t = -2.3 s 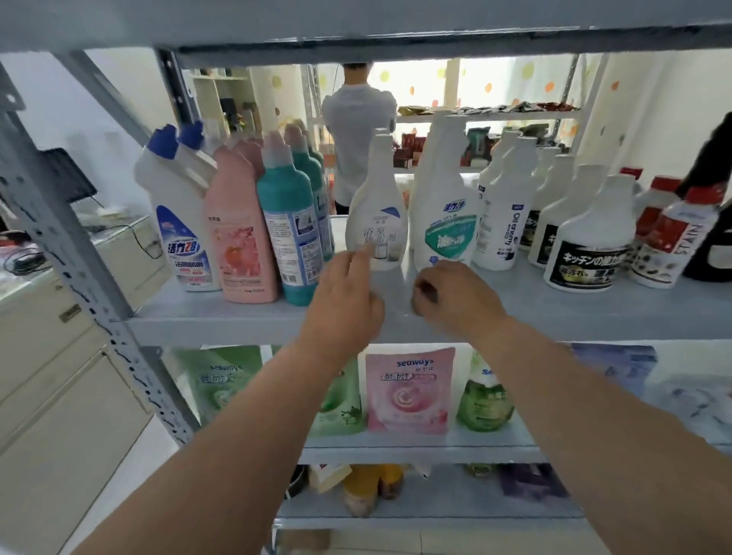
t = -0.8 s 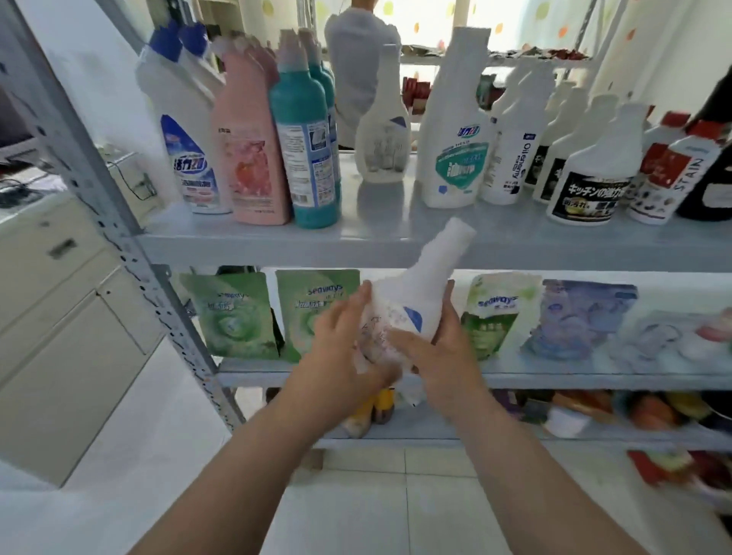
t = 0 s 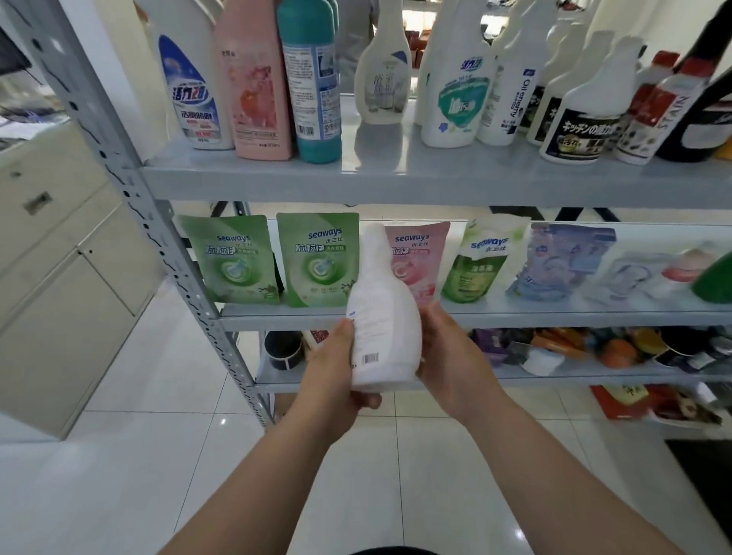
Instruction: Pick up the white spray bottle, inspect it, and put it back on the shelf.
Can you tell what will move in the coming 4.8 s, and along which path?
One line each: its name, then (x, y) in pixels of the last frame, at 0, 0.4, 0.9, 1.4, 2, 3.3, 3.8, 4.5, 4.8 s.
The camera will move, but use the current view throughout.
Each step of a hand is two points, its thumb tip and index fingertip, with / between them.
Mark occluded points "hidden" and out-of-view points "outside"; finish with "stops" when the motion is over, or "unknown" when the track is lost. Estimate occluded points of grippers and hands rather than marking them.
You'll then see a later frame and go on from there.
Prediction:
white descaler bottle with blue-cornered label: (382, 315) (474, 353) (530, 374) (520, 383) (391, 354) (455, 114) (462, 89) (471, 101) (467, 96)
white descaler bottle with blue-cornered label: (383, 69) (383, 69) (383, 69) (383, 69) (383, 69) (383, 69) (382, 66) (377, 103) (383, 115)
left hand: (350, 321)/(375, 333) (449, 341)/(464, 353) (500, 374)/(512, 379) (536, 415)/(488, 367) (382, 399)/(371, 341) (416, 125)/(427, 80) (400, 83)/(360, 23) (400, 106)/(369, 62) (395, 130)/(372, 98)
right hand: (423, 300)/(395, 308) (464, 340)/(463, 316) (544, 349)/(529, 330) (545, 353)/(530, 348) (425, 244)/(427, 275) (437, 142)/(475, 109) (451, 133)/(488, 88) (453, 133)/(513, 69) (452, 128)/(489, 31)

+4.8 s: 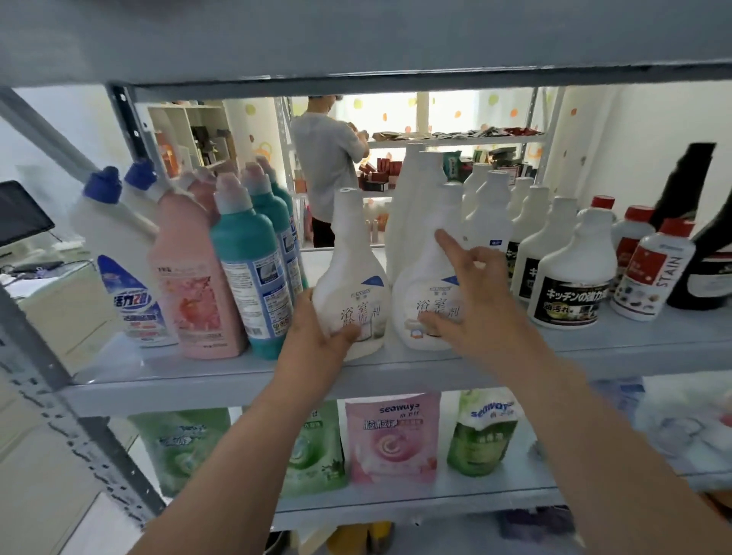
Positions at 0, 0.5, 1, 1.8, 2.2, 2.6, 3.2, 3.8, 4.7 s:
white descaler bottle with blue-cornered label: (432, 284) (381, 285) (346, 254) (341, 249) stops
white descaler bottle with blue-cornered label: (350, 288) (300, 354) (290, 357) (299, 430) outside outside outside outside outside
left hand: (356, 322)/(328, 290) (293, 396)/(272, 347) (283, 398)/(265, 350) (259, 488)/(263, 427) outside/(278, 546) outside outside outside outside
right hand: (420, 316)/(441, 232) (375, 310)/(370, 241) (344, 273)/(330, 224) (344, 411)/(323, 399) outside/(346, 541) outside outside outside outside

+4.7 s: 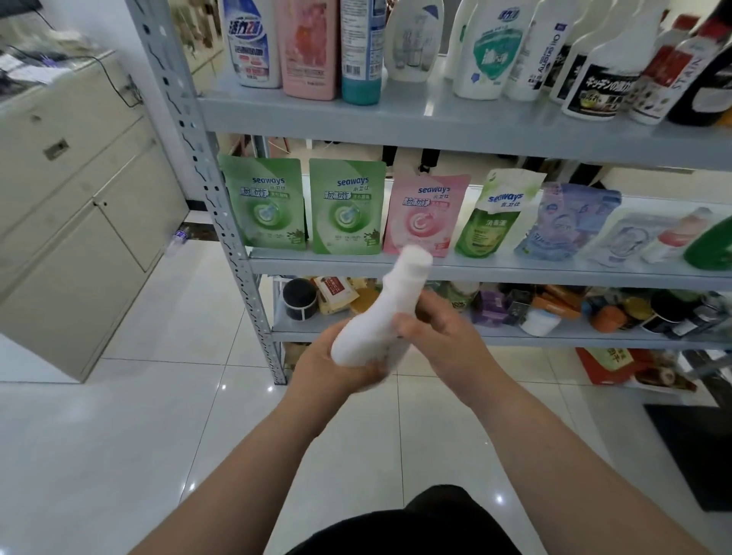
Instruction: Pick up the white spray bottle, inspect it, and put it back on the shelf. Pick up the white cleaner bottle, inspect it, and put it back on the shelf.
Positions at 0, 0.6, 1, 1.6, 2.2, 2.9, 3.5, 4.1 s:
white descaler bottle with blue-cornered label: (381, 323) (357, 334) (381, 290) (405, 182) (453, 36) (426, 38) (422, 45) (422, 45)
left hand: (392, 368)/(368, 320) (361, 378)/(348, 321) (387, 356)/(373, 292) (371, 206)/(387, 174) (412, 142)/(395, 113) (406, 164)/(394, 124) (417, 140)/(401, 116) (516, 26)/outside
right hand: (396, 316)/(385, 294) (388, 242)/(399, 258) (412, 263)/(367, 270) (416, 192)/(427, 156) (444, 68)/(480, 17) (421, 61)/(446, 30) (494, 103)/(494, 101) (513, 110)/(514, 117)

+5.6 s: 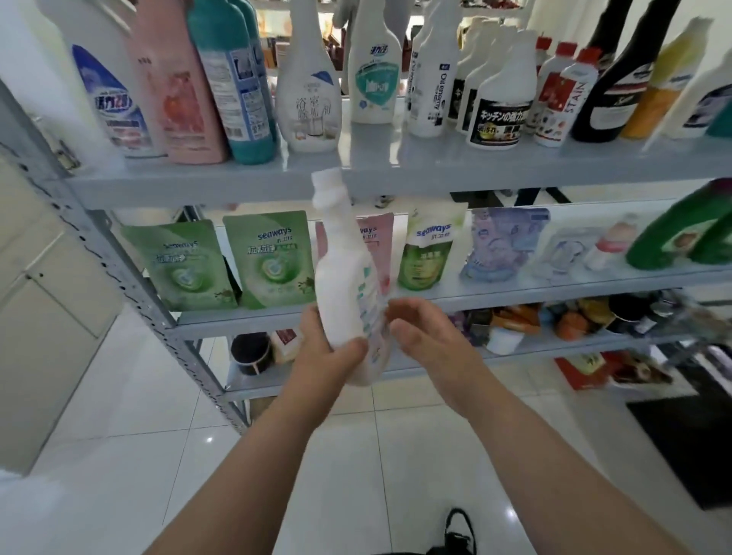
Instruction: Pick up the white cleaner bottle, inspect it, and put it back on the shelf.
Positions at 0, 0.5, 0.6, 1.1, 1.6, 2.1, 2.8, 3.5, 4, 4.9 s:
white cleaner bottle with teal shield label: (350, 292) (405, 343) (431, 357) (499, 331) (516, 338) (479, 333) (400, 336) (380, 283) (382, 199) (449, 87)
left hand: (372, 344)/(343, 294) (404, 366)/(419, 371) (446, 366)/(459, 382) (480, 339)/(479, 349) (489, 342)/(520, 353) (512, 370)/(464, 337) (395, 382)/(375, 333) (401, 350)/(352, 281) (353, 239)/(355, 218) (403, 51)/outside
right hand: (379, 330)/(385, 308) (426, 336)/(411, 337) (444, 333)/(420, 339) (510, 332)/(511, 302) (541, 311)/(534, 297) (508, 346)/(495, 306) (436, 246)/(431, 263) (411, 256)/(359, 266) (383, 215)/(397, 188) (437, 115)/(477, 75)

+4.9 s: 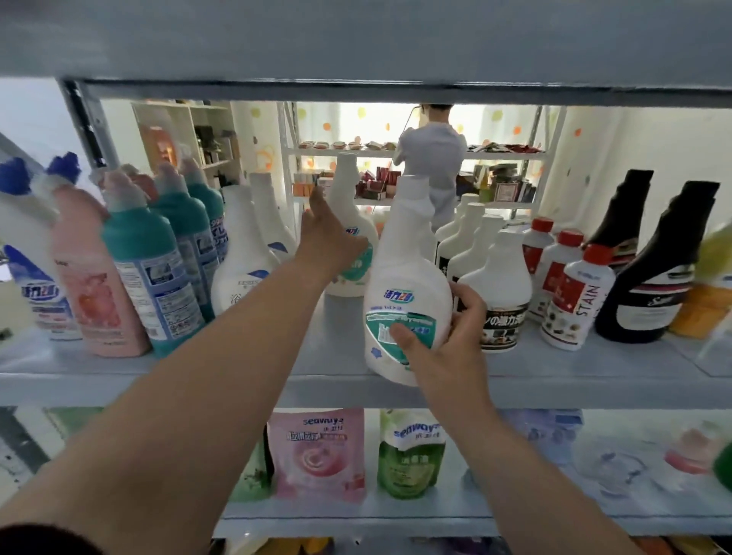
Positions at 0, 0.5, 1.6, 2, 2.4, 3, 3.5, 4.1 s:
white cleaner bottle with teal shield label: (406, 298) (409, 294) (359, 272) (343, 228) (338, 223) (346, 247) stops
white cleaner bottle with teal shield label: (348, 235) (351, 244) (298, 294) (299, 295) (300, 294) (293, 304) (323, 547) outside
left hand: (371, 238)/(319, 186) (359, 250)/(328, 211) (291, 340)/(277, 309) (291, 340)/(281, 310) (290, 339)/(282, 311) (277, 349)/(274, 327) outside outside
right hand: (391, 329)/(443, 286) (393, 324)/(443, 284) (367, 306)/(340, 233) (336, 271)/(323, 215) (327, 281)/(326, 223) (341, 368)/(339, 351) outside outside

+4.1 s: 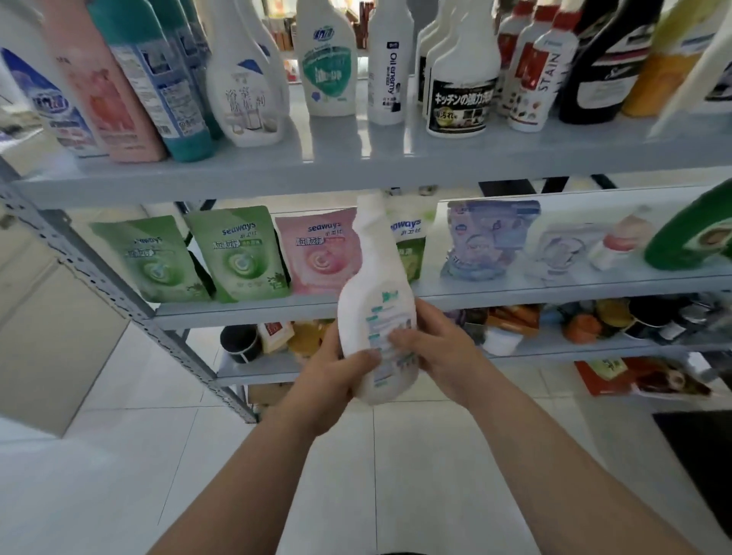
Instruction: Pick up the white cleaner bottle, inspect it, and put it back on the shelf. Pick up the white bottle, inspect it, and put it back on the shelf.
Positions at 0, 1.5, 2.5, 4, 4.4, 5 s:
white cleaner bottle with teal shield label: (377, 315) (351, 351) (259, 231) (318, 56) stops
left hand: (383, 358)/(375, 317) (350, 393)/(324, 343) (280, 295)/(251, 232) (294, 158)/(286, 156) (295, 157)/(286, 161) (317, 158)/(314, 153)
right hand: (381, 339)/(384, 303) (390, 267)/(405, 286) (309, 220)/(279, 229) (314, 99)/(339, 71) (325, 110)/(353, 79) (443, 145)/(444, 156)

